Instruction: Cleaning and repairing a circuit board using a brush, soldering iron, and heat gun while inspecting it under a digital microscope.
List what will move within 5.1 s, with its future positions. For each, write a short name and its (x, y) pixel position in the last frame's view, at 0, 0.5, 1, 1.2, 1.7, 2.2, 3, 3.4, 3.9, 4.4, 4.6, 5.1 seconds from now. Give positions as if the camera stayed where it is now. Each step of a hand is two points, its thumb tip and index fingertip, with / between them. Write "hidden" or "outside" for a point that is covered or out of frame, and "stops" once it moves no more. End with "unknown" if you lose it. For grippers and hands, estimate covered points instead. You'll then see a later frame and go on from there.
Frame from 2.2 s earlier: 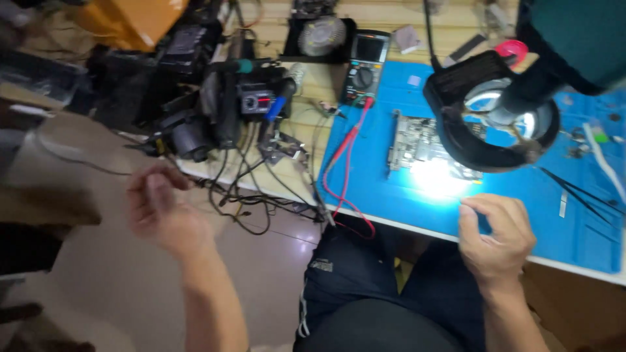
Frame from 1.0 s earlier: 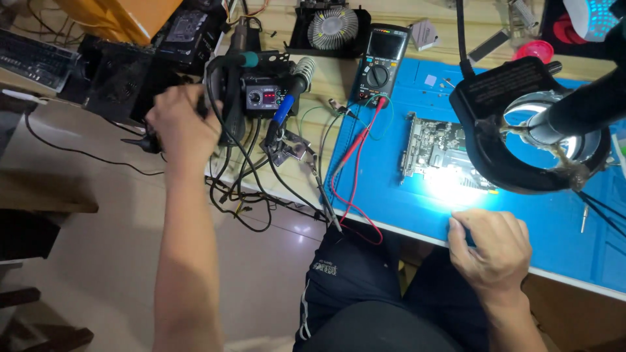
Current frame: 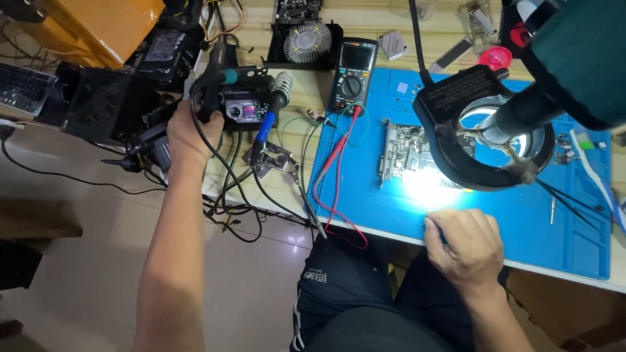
black heat gun: (210, 96) (157, 123) (317, 255) (376, 303) (431, 300) (348, 319) (337, 145) (282, 141) (360, 150) (368, 157) (369, 159) (376, 159)
left hand: (213, 113)/(205, 114) (168, 146)/(171, 153) unknown
right hand: (432, 215)/(431, 223) (432, 216)/(431, 222) (365, 322)/(361, 323) (375, 328)/(363, 324) (446, 285)/(448, 266) (386, 339)/(387, 287) (489, 224)/(501, 212) (489, 223)/(497, 215) (494, 226)/(498, 218) (492, 225)/(497, 218) (497, 227)/(498, 218) (502, 227)/(499, 219)

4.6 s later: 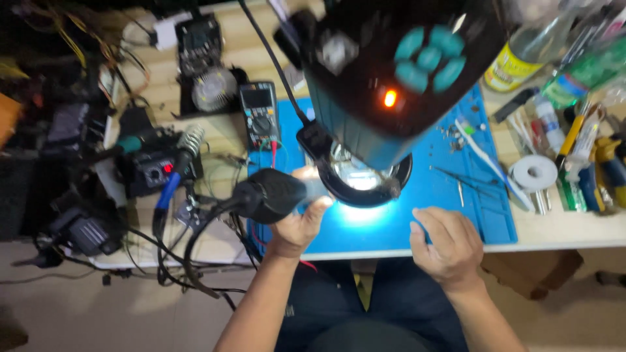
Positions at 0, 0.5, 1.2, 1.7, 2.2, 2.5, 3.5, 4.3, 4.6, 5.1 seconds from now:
left hand: (331, 197)/(315, 172) (331, 205)/(309, 181) (333, 207)/(313, 182) (349, 204)/(332, 186) (345, 195)/(324, 178) (341, 194)/(319, 173) (344, 199)/(323, 181) (345, 201)/(319, 180) (343, 201)/(321, 181) (339, 200)/(322, 185)

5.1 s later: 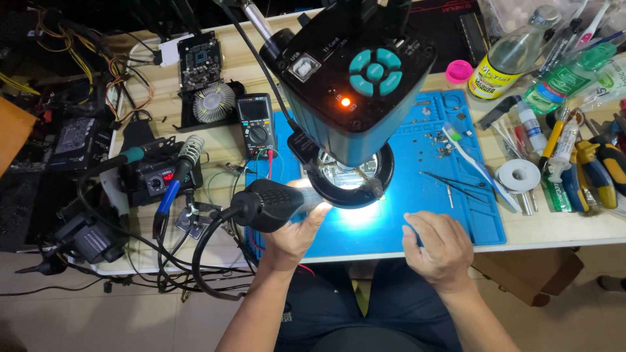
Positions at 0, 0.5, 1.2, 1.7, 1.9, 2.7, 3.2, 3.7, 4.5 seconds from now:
black heat gun: (279, 203) (265, 230) (286, 206) stops
left hand: (331, 202)/(315, 188) (307, 223)/(296, 200) (325, 210)/(311, 188) (328, 210)/(314, 190) (328, 210)/(311, 190) (331, 212)/(317, 191) (328, 211)/(314, 189) (330, 211)/(324, 193) (328, 211)/(316, 189)

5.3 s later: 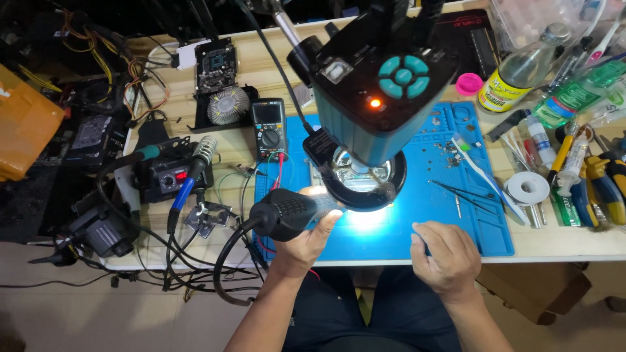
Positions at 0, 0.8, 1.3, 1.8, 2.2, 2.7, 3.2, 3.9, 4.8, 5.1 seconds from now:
black heat gun: (293, 211) outside outside (150, 350) (262, 243) (292, 222) (292, 216) (291, 215) (297, 214) (297, 214)
blue-handled soldering iron: (185, 190) (185, 190) (177, 191) (428, 285) (442, 236) (435, 227) (428, 230) stops
left hand: (338, 214)/(327, 192) outside unknown
right hand: (420, 231)/(415, 226) (254, 236)/(251, 223) (189, 187)/(174, 173) (409, 271)/(409, 261) (418, 226)/(415, 217) (409, 215)/(402, 210) (404, 219)/(395, 213) stops

